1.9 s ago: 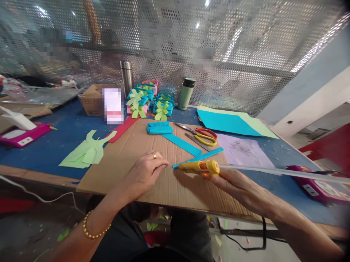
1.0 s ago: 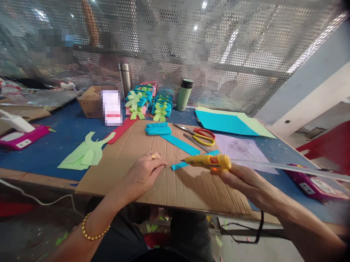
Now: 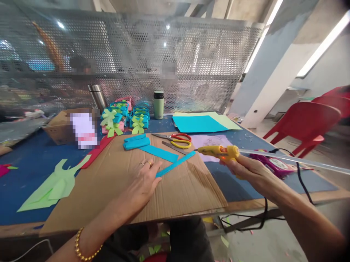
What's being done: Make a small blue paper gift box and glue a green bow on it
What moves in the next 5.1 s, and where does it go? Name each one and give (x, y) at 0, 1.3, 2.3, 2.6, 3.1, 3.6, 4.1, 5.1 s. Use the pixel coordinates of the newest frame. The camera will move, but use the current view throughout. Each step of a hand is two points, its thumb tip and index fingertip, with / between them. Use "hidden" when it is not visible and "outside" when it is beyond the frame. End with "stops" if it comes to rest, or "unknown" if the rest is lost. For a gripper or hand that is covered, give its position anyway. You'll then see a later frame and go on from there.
yellow hot glue gun: (223, 153) (176, 171) stops
left hand: (158, 175)/(164, 166) (139, 178)/(147, 177) stops
right hand: (224, 160)/(221, 167) (179, 178)/(180, 185) (178, 178)/(183, 185) (177, 179)/(180, 185) (179, 179)/(181, 185) (179, 179)/(183, 186) (179, 180)/(177, 183) (178, 179)/(178, 185)

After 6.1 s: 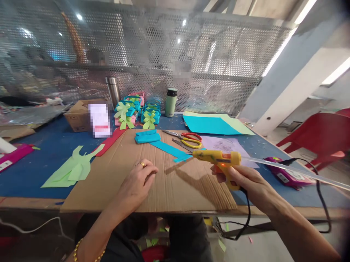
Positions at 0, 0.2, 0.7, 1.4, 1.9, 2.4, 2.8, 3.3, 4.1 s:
yellow hot glue gun: (223, 160) (230, 157) (235, 157) (241, 161) stops
narrow blue paper strip: (183, 158) (183, 158) (183, 158) (183, 164) (186, 163) (193, 155) (212, 142) (210, 144) (206, 148)
small blue paper box: (148, 137) (148, 137) (148, 137) (153, 136) (152, 134) (155, 137) (162, 141) (164, 145) (166, 149)
left hand: (152, 173)/(158, 175) (152, 173)/(158, 172) (153, 174)/(159, 174) (153, 138)/(155, 134) (155, 139)/(151, 126) (155, 143)/(157, 127) (164, 148)/(169, 132) (165, 151)/(173, 137) (164, 153)/(175, 141)
right hand: (224, 168)/(212, 174) (233, 163)/(220, 170) (238, 161)/(237, 157) (187, 162)/(180, 164) (189, 167)/(183, 164) (192, 162)/(185, 158) (201, 147)/(196, 145) (200, 149)/(193, 148) (203, 154)/(190, 153)

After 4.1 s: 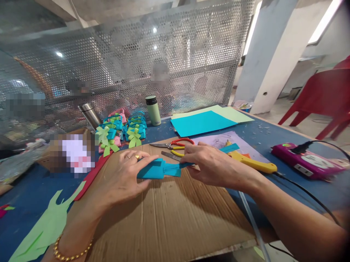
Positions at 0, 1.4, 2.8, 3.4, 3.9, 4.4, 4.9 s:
narrow blue paper strip: (189, 164) (189, 165) (180, 175) (176, 178) (174, 180) (201, 165) (201, 166)
small blue paper box: (151, 170) (153, 173) (157, 191) (155, 193) (152, 200) (146, 208) (146, 210)
left hand: (149, 176)/(159, 158) (151, 181)/(161, 163) (160, 182)/(161, 167) (154, 177)/(162, 184) (158, 185)/(157, 186) (158, 185)/(152, 185) (159, 187)/(152, 193)
right hand: (194, 166)/(178, 168) (191, 166)/(183, 170) (178, 177)/(175, 181) (178, 181)/(171, 182) (173, 182)/(170, 183) (171, 182)/(168, 184) (170, 184)/(168, 186)

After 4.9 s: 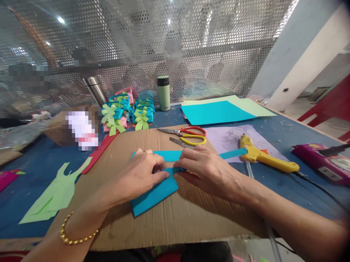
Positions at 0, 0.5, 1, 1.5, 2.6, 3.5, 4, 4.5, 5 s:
narrow blue paper strip: (223, 156) (225, 154) (225, 156) (224, 154) (191, 173) (188, 174) (189, 173) (185, 172) (161, 105)
small blue paper box: (156, 192) (156, 192) (155, 189) (155, 189) (161, 184) (159, 184) (156, 185) (157, 184) (158, 163)
left hand: (168, 172)/(160, 177) (169, 172)/(163, 179) (169, 170)/(165, 176) (169, 167)/(163, 176) (169, 165)/(166, 174) (170, 173)/(166, 176) (169, 166)/(157, 179) (167, 173)/(163, 178) (158, 143)/(157, 149)
right hand: (181, 171)/(178, 172) (181, 170)/(176, 171) (182, 169)/(176, 171) (181, 169)/(175, 170) (184, 173)/(178, 175) (183, 175)/(176, 175) (182, 175)/(177, 176) (182, 174)/(175, 173) (210, 123)/(203, 130)

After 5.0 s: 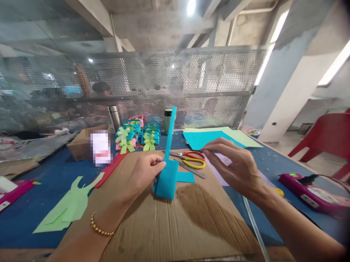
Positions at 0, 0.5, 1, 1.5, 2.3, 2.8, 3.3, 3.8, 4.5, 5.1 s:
narrow blue paper strip: (171, 134) (179, 136) (181, 136) (190, 212) (169, 213) (170, 196) (171, 192) (172, 191) (168, 187) (170, 185)
small blue paper box: (166, 180) (173, 191) (173, 194) (170, 191) (170, 187) (169, 169) (169, 167) (169, 167) (167, 165) (170, 164)
left hand: (167, 163)/(165, 169) (174, 170)/(172, 174) (174, 171)/(170, 179) (169, 168)/(165, 175) (169, 167)/(168, 174) (163, 161)/(164, 168) (163, 159)/(164, 166) (163, 159)/(163, 166) (160, 155)/(161, 161) (168, 164)/(166, 153)
right hand: (206, 151)/(201, 155) (174, 162)/(177, 164) (175, 164)/(181, 169) (174, 168)/(171, 171) (173, 172)/(172, 172) (171, 181)/(181, 190) (173, 183)/(178, 193) (174, 182)/(179, 192) (166, 182)/(165, 173) (168, 179)/(170, 178)

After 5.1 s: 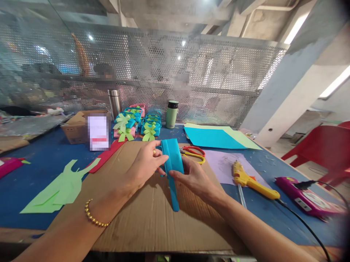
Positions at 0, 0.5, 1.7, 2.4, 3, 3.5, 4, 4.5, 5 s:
narrow blue paper strip: (170, 177) (171, 174) (176, 156) (167, 154) (168, 146) (177, 150) (162, 133) (146, 115) (126, 92)
small blue paper box: (172, 156) (170, 154) (170, 144) (169, 150) (171, 144) (176, 149) (184, 169) (168, 151) (132, 130)
left hand: (171, 156)/(169, 145) (169, 154)/(165, 154) (172, 146)/(165, 145) (170, 150)/(164, 147) (174, 148)/(164, 147) (173, 147)/(175, 145) (187, 157)/(184, 166) (170, 140)/(168, 139) (128, 118)/(126, 120)
right hand: (169, 171)/(171, 171) (168, 166)/(171, 172) (176, 159)/(178, 169) (175, 165)/(177, 169) (181, 157)/(178, 163) (191, 149)/(189, 153) (193, 161)/(195, 169) (247, 147)/(244, 156) (142, 209)/(147, 187)

